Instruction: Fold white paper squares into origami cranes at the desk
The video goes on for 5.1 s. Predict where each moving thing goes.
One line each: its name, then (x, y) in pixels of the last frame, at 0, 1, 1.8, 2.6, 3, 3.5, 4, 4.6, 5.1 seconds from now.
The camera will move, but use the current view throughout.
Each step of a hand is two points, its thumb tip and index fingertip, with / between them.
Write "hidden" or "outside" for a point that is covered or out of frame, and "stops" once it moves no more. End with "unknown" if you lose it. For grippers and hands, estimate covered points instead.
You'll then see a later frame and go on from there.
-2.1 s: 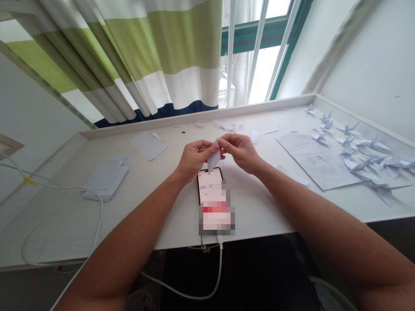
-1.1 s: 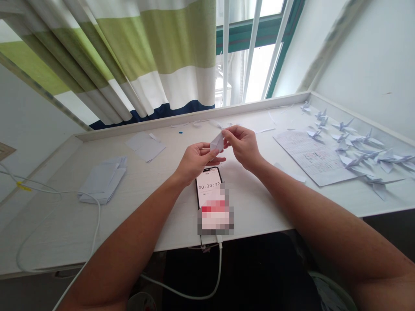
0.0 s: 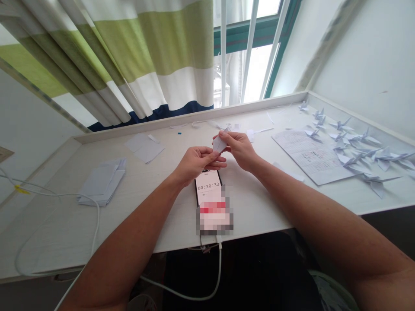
partly folded white origami paper: (219, 144) (222, 135) (222, 133) (220, 134) (218, 136) (218, 135) (217, 137) (208, 134) (207, 138)
left hand: (224, 149)/(222, 155) (222, 147)/(217, 149) (218, 146)/(214, 149) (221, 147)/(216, 152) (219, 144)/(216, 152) (216, 144)/(214, 152) (212, 147)/(209, 141) (214, 140)/(206, 144) (216, 142)/(211, 143)
right hand: (218, 129)/(215, 141) (219, 127)/(222, 142) (220, 129)/(219, 141) (218, 131)/(218, 143) (218, 131)/(216, 142) (229, 119)/(222, 124) (216, 135)/(224, 125) (216, 136)/(215, 133) (213, 143)/(206, 141)

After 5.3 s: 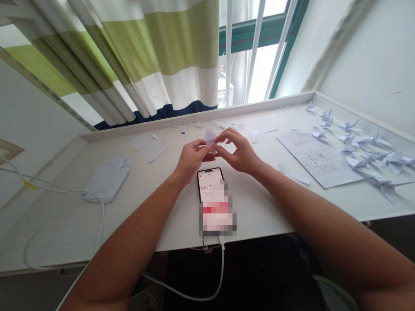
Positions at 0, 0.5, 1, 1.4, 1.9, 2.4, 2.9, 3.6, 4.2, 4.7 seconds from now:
partly folded white origami paper: (211, 138) (209, 146) (211, 143) (212, 146) (212, 144) stops
left hand: (218, 140)/(216, 144) (211, 151)/(216, 146) (220, 144)/(218, 146) (221, 142)/(219, 148) (217, 141)/(220, 147) (221, 143)/(219, 144) (219, 139)/(219, 145) (219, 139)/(218, 143) (217, 139)/(218, 144) (216, 142)/(219, 146)

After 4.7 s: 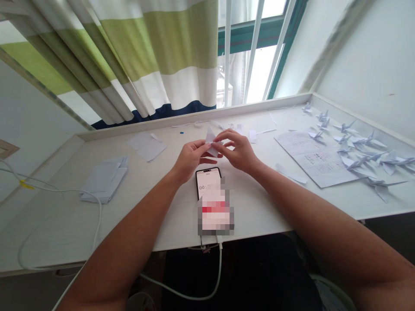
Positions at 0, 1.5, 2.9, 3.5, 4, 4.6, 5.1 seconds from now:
left hand: (214, 142)/(218, 146) (211, 139)/(217, 143) (214, 139)/(207, 139) (218, 146)/(213, 147) (213, 143)/(205, 143) (214, 144)/(207, 142) (211, 142)/(209, 142)

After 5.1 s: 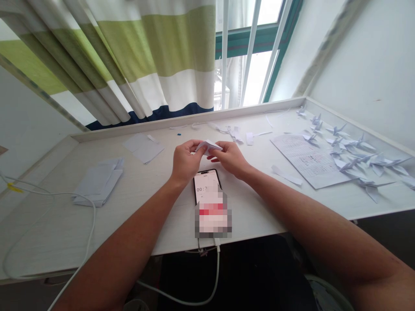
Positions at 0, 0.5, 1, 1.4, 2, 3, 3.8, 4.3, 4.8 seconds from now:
partly folded white origami paper: (209, 147) (205, 144) (209, 145) (210, 146) (211, 146) (210, 151) (213, 155) (210, 157) (209, 157)
left hand: (209, 144)/(207, 144) (207, 139)/(201, 140) (212, 138)/(205, 141) (214, 141)/(207, 142) (213, 140)/(209, 141) (213, 149)/(211, 142) (209, 159)/(211, 158) (208, 158)/(208, 156) (208, 159)/(206, 161)
right hand: (207, 149)/(209, 153) (206, 148)/(210, 144) (210, 139)/(211, 143) (209, 141)/(210, 144) (209, 140)/(209, 141) (211, 140)/(212, 146) (218, 150)/(215, 152) (219, 153)/(212, 157) (215, 158)/(213, 161)

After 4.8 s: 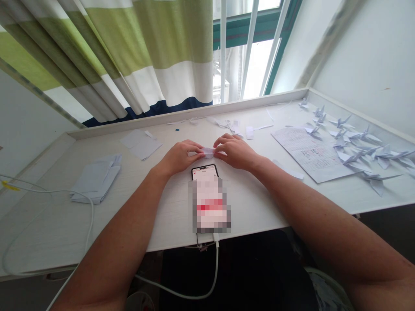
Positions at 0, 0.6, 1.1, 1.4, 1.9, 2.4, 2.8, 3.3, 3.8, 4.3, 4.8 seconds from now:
partly folded white origami paper: (207, 152) (207, 153) (207, 152) (206, 153) (206, 154) (209, 154) (208, 155) (210, 154) (208, 155) (206, 142) (207, 149)
left hand: (207, 155)/(205, 157) (203, 153)/(198, 157) (200, 153)/(202, 150) (199, 154)/(200, 151) (196, 154)/(199, 152) (207, 154)/(204, 154) (202, 155)/(201, 155) (208, 154)/(209, 155) (205, 154)/(205, 156) (202, 138)/(200, 137) (209, 141)/(210, 144)
right hand: (214, 153)/(212, 157) (215, 152)/(214, 156) (215, 150)/(212, 148) (215, 150)/(213, 154) (217, 150)/(215, 154) (217, 150)/(215, 154) (216, 151)/(214, 154) (215, 151)/(214, 154) (212, 149)/(210, 148) (205, 144)/(213, 140) (206, 137)/(206, 138)

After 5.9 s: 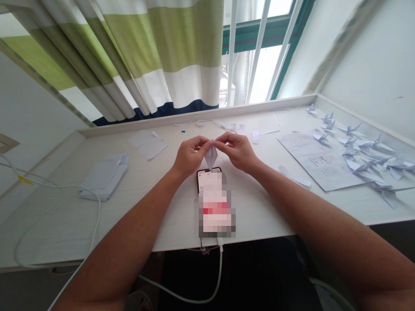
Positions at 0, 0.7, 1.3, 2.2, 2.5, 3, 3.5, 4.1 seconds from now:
partly folded white origami paper: (211, 155) (211, 156) (213, 157) (213, 153) (214, 155) (216, 147) stops
left hand: (214, 141)/(213, 146) (217, 142)/(215, 147) (223, 145)/(215, 146) (226, 147)/(210, 146) (227, 149)/(212, 146) (227, 151)/(225, 154) (227, 151)/(224, 153) (225, 151)/(222, 154)
right hand: (212, 142)/(215, 145) (212, 145)/(213, 144) (214, 140)/(215, 144) (215, 144)/(216, 146) (214, 141)/(218, 147) (218, 135)/(220, 145) (213, 140)/(222, 153) (218, 136)/(223, 149)

